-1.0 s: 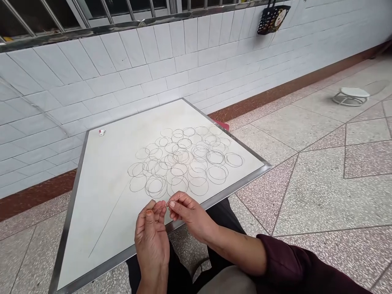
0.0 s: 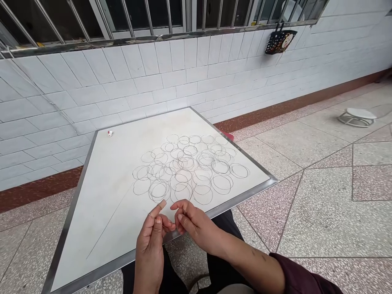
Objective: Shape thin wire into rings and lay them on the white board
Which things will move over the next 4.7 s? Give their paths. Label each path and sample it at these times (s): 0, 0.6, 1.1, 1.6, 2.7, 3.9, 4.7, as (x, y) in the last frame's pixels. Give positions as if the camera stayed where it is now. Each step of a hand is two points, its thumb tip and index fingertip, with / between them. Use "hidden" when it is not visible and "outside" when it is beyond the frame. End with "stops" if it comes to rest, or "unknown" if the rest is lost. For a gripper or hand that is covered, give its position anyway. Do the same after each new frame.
thin pale wire: (168, 212) (172, 219) (172, 223) (175, 226) (172, 227) (186, 228) (191, 232)
left hand: (160, 216)/(163, 203) (164, 218)/(169, 204) (165, 218)/(163, 198) (173, 222)/(169, 202) (160, 221)/(166, 213) (170, 215)/(176, 228) (176, 226)/(177, 231)
right hand: (174, 214)/(172, 211) (182, 222)/(174, 215) (180, 228)/(173, 224) (181, 236)/(173, 231) (175, 224)/(163, 212) (179, 214)/(176, 217) (180, 218)/(177, 222)

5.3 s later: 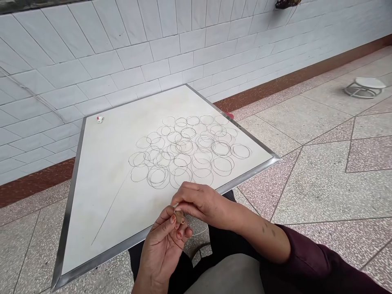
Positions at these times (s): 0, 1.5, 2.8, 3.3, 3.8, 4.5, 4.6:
thin pale wire: (190, 220) (186, 218) (168, 200) (163, 165) (167, 146) (169, 152) (169, 152)
left hand: (178, 218)/(175, 217) (174, 219)/(173, 224) (155, 204)/(150, 207) (153, 160)/(149, 165) (158, 140)/(155, 144) (160, 146)/(158, 151) (161, 146)/(160, 151)
right hand: (177, 209)/(172, 209) (180, 202)/(176, 209) (179, 185)/(180, 191) (174, 154)/(176, 158) (176, 139)/(177, 142) (177, 143)/(178, 147) (178, 144)/(179, 148)

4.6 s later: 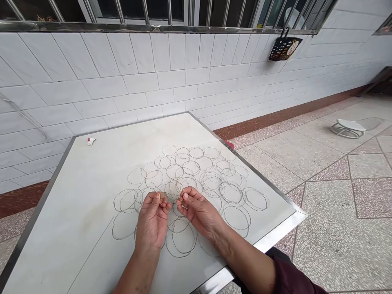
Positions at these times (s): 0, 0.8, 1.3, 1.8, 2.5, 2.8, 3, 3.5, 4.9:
thin pale wire: (172, 203) (192, 214) (191, 212) (189, 211) (182, 205) (184, 207) (185, 206) (189, 209) (197, 220)
left hand: (162, 193)/(159, 199) (185, 206)/(185, 213) (181, 202)/(184, 211) (179, 201)/(183, 211) (170, 196)/(170, 203) (173, 197)/(173, 204) (175, 198)/(175, 207) (178, 200)/(179, 210) (189, 213)/(188, 218)
right hand: (184, 194)/(184, 196) (187, 203)/(183, 204) (190, 204)/(187, 204) (190, 201)/(184, 202) (190, 192)/(189, 194) (190, 197)/(187, 198) (190, 201)/(186, 195) (192, 201)/(188, 202) (193, 206)/(190, 208)

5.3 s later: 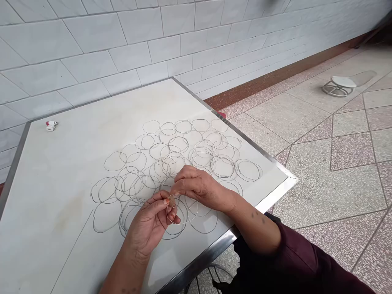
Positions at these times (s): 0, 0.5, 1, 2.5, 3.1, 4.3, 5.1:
thin pale wire: (180, 207) (184, 209) (186, 209) (170, 194) stops
left hand: (171, 200)/(170, 202) (175, 205)/(179, 202) (178, 206)/(179, 203) (160, 196)/(155, 198) (157, 194)/(154, 195) stops
right hand: (176, 192)/(173, 195) (178, 193)/(172, 197) (178, 195)/(174, 199) (175, 192)/(178, 181) (164, 201)/(163, 198) (164, 201)/(162, 199) (162, 198)/(161, 197)

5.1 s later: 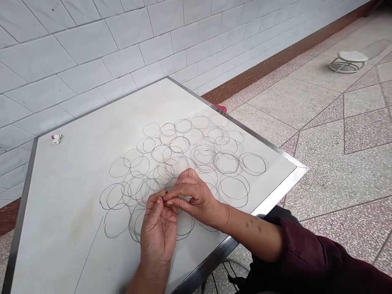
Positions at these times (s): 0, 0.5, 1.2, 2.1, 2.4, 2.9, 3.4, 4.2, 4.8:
thin pale wire: (173, 198) (173, 198) (173, 199) (166, 195) (167, 195) (165, 192) (165, 198) stops
left hand: (161, 197)/(158, 198) (160, 197)/(159, 195) (162, 196)/(158, 198) (156, 195)/(153, 199) (159, 196)/(156, 201) (155, 195)/(153, 199) stops
right hand: (166, 202)/(165, 201) (166, 202)/(165, 200) (168, 201)/(169, 199) (170, 201)/(177, 191) (170, 195)/(175, 199) (173, 193)/(174, 191) (176, 183)/(176, 193) (177, 182)/(177, 194) (179, 182)/(179, 190)

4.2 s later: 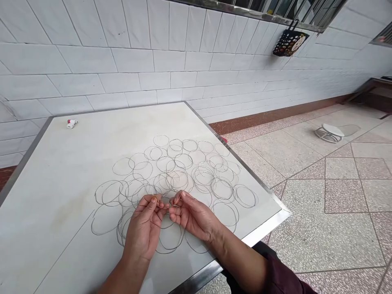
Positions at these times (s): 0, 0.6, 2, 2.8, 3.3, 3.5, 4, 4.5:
thin pale wire: (168, 200) (168, 200) (174, 201) (177, 201) (178, 201) (180, 203) (190, 215) (190, 215)
left hand: (159, 197)/(156, 199) (159, 197)/(156, 199) (163, 197)/(161, 202) (167, 201)/(166, 205) (170, 202)/(168, 205) (172, 202)/(172, 205) (181, 208)/(182, 207) (182, 209)/(183, 207)
right hand: (182, 191)/(178, 202) (183, 191)/(180, 199) (188, 191)/(183, 195) (189, 188)/(186, 192) (189, 189)/(187, 193) (187, 194)/(183, 187) (184, 200)/(178, 203) (187, 200)/(180, 203)

